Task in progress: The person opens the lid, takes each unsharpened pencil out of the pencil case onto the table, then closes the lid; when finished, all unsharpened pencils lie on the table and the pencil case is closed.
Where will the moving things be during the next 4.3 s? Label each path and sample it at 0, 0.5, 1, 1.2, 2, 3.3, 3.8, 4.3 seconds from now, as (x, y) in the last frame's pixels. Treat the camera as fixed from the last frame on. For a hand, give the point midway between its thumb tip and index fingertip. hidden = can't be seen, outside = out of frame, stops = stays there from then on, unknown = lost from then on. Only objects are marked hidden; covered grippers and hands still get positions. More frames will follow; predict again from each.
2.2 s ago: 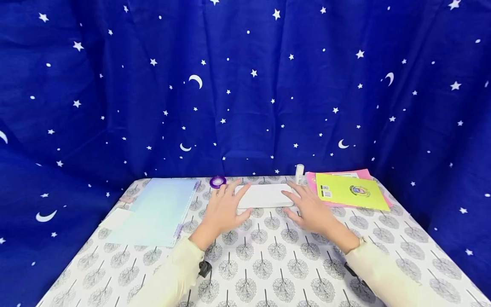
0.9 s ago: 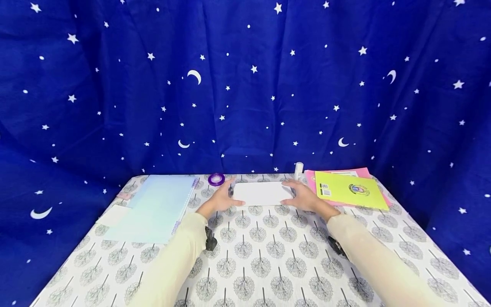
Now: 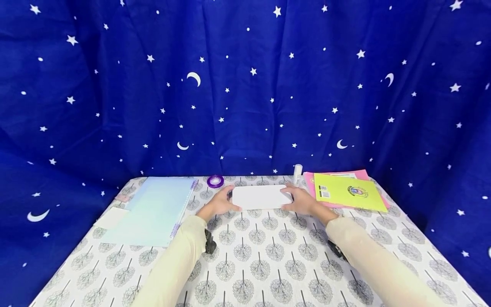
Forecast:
right hand: (289, 199) (287, 200) (280, 199) (279, 200) (272, 200) stops

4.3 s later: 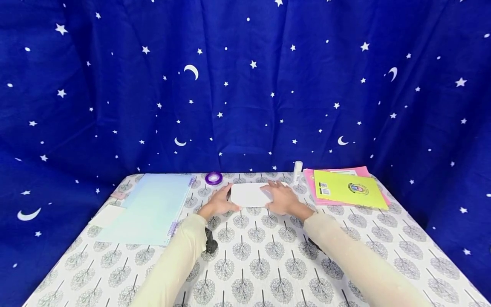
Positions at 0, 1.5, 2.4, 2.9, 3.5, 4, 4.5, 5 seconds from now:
right hand: (271, 196) (271, 195) (272, 192) (276, 190) (278, 177) (288, 173) (288, 176) (284, 190)

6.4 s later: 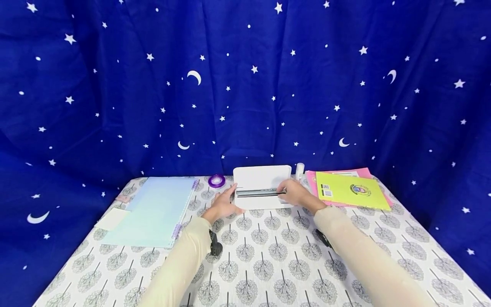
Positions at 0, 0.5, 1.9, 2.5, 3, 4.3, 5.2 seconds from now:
white plastic pencil case: (263, 190) (262, 190) (263, 206) stops
teal pencil: (262, 194) (262, 194) (261, 215) (263, 214) (267, 232) (264, 245) (265, 245)
left hand: (249, 196) (248, 196) (246, 211) (246, 212) stops
right hand: (286, 194) (285, 195) (287, 215) (291, 214) (296, 233) (290, 248) (285, 220)

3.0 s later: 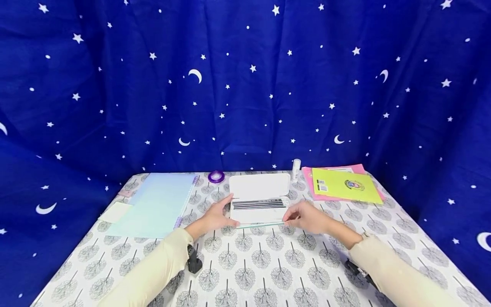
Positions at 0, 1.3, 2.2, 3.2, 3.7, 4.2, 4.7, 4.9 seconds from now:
teal pencil: (265, 224) (262, 237) stops
right hand: (292, 225) (287, 239) (282, 213) (282, 208) (283, 208) (282, 208) (286, 210) (288, 214)

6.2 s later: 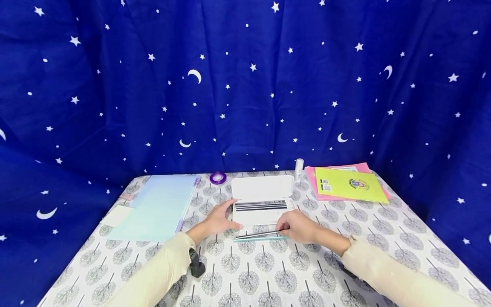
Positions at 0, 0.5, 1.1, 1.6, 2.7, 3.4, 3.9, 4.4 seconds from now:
right hand: (288, 234) (288, 235) (290, 218) (289, 208) (287, 212) (288, 211) (286, 211) (291, 211)

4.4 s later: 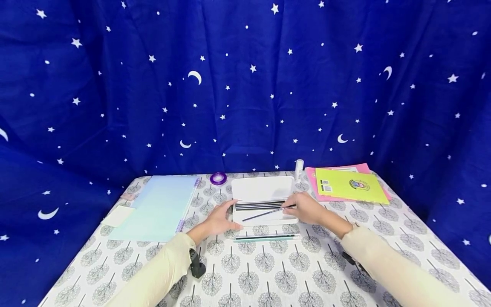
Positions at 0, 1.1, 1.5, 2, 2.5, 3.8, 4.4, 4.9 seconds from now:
dark blue pencil: (269, 213) (267, 229) (266, 232) stops
right hand: (291, 211) (291, 229) (290, 232) (288, 233) (287, 230) (286, 206) stops

